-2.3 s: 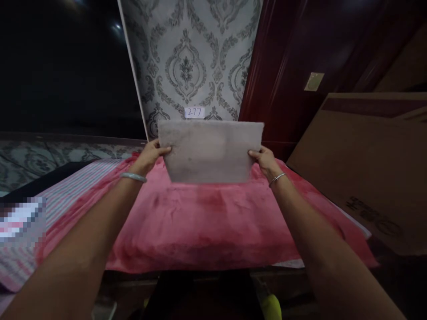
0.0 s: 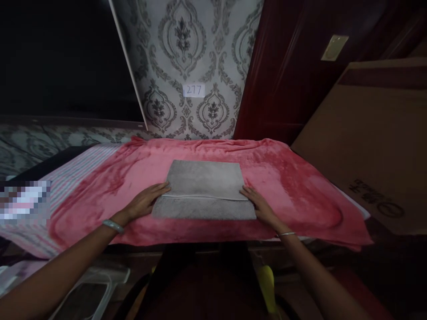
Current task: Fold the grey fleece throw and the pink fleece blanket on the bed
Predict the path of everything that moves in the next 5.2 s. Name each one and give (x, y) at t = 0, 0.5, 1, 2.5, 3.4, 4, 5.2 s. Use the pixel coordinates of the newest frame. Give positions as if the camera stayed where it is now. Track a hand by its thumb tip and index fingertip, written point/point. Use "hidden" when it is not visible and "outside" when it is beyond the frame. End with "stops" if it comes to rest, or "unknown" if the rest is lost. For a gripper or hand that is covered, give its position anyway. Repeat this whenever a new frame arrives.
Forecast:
folded grey fleece throw: (205, 188) (206, 152) (202, 186) stops
left hand: (162, 201)/(171, 190) (150, 123)/(154, 130) (173, 162)/(170, 160) (187, 196)/(184, 184) (181, 181)/(178, 173) (184, 179)/(179, 171) (171, 175)/(170, 177)
right hand: (246, 207)/(239, 193) (261, 133)/(258, 140) (235, 163)/(233, 163) (201, 196)/(201, 185) (178, 173)/(181, 167) (230, 176)/(233, 169) (242, 195)/(245, 185)

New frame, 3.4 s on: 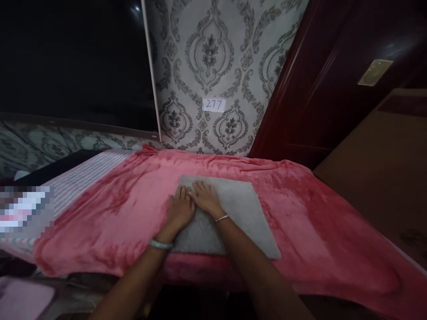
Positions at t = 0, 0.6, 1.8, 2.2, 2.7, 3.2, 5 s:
folded grey fleece throw: (222, 213) (222, 213) (217, 214) (217, 213) (221, 203) (225, 218) (240, 241)
left hand: (193, 202)/(189, 191) (196, 200)/(191, 189) (183, 196)/(181, 197) (184, 194)/(183, 199) (184, 185)/(188, 181) (199, 216)/(198, 210) (192, 226)/(192, 218)
right hand: (190, 193)/(193, 185) (249, 202)/(252, 193) (265, 229)/(267, 215) (254, 203)/(252, 208) (262, 176)/(262, 174) (265, 209)/(262, 204) unknown

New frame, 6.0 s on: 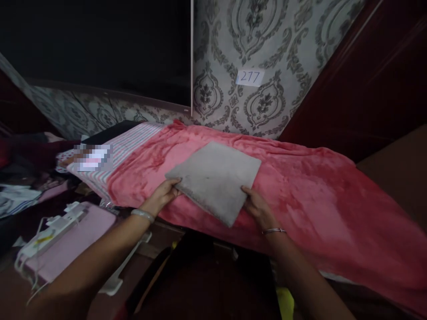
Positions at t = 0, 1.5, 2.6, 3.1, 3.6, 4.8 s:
folded grey fleece throw: (216, 180) (207, 176) (212, 180) (212, 179) (215, 181) (192, 189)
left hand: (181, 178)/(182, 170) (186, 193)/(187, 188) (182, 195)/(182, 190) (182, 188)/(183, 189) (191, 188)/(189, 187) (164, 192)/(162, 185)
right hand: (238, 188)/(238, 185) (200, 187)/(192, 175) (216, 209)/(203, 195) (221, 221)/(206, 206) (245, 215)/(248, 200) (224, 159)/(223, 159)

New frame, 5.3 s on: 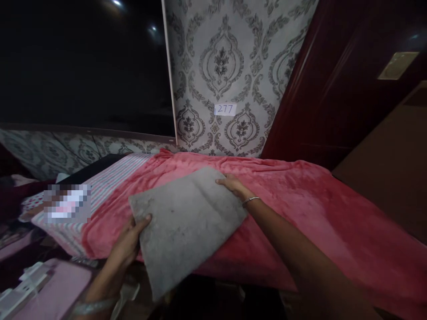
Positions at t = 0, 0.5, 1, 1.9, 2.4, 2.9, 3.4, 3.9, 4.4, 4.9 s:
folded grey fleece throw: (185, 224) (216, 217) stops
right hand: (216, 183)/(216, 181) (250, 204)/(248, 206) (251, 199)/(250, 201) (234, 193)/(237, 186) (211, 218)/(211, 202) (249, 231)/(251, 215) (254, 231)/(256, 216) (252, 205)/(248, 205) stops

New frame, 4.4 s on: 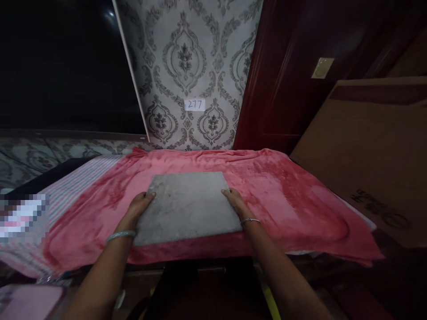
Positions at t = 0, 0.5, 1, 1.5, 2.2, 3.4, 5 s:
folded grey fleece throw: (188, 206) (188, 206) (188, 206) (188, 205) (199, 203) (199, 202) (197, 209)
right hand: (221, 192)/(220, 193) (221, 192)/(220, 193) (222, 192)/(221, 194) (220, 191)/(219, 192) (233, 200)/(230, 192) (191, 203)/(195, 189) (206, 178)/(205, 173)

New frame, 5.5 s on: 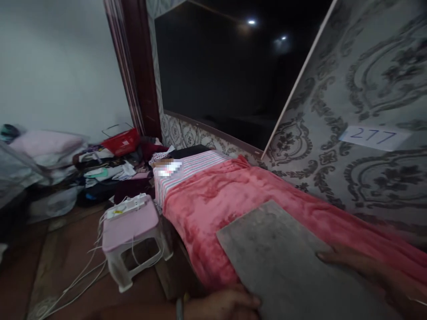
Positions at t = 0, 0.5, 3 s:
folded grey fleece throw: (294, 271) (308, 299) hidden
left hand: (263, 310)/(278, 305) (272, 292)/(278, 279) unknown

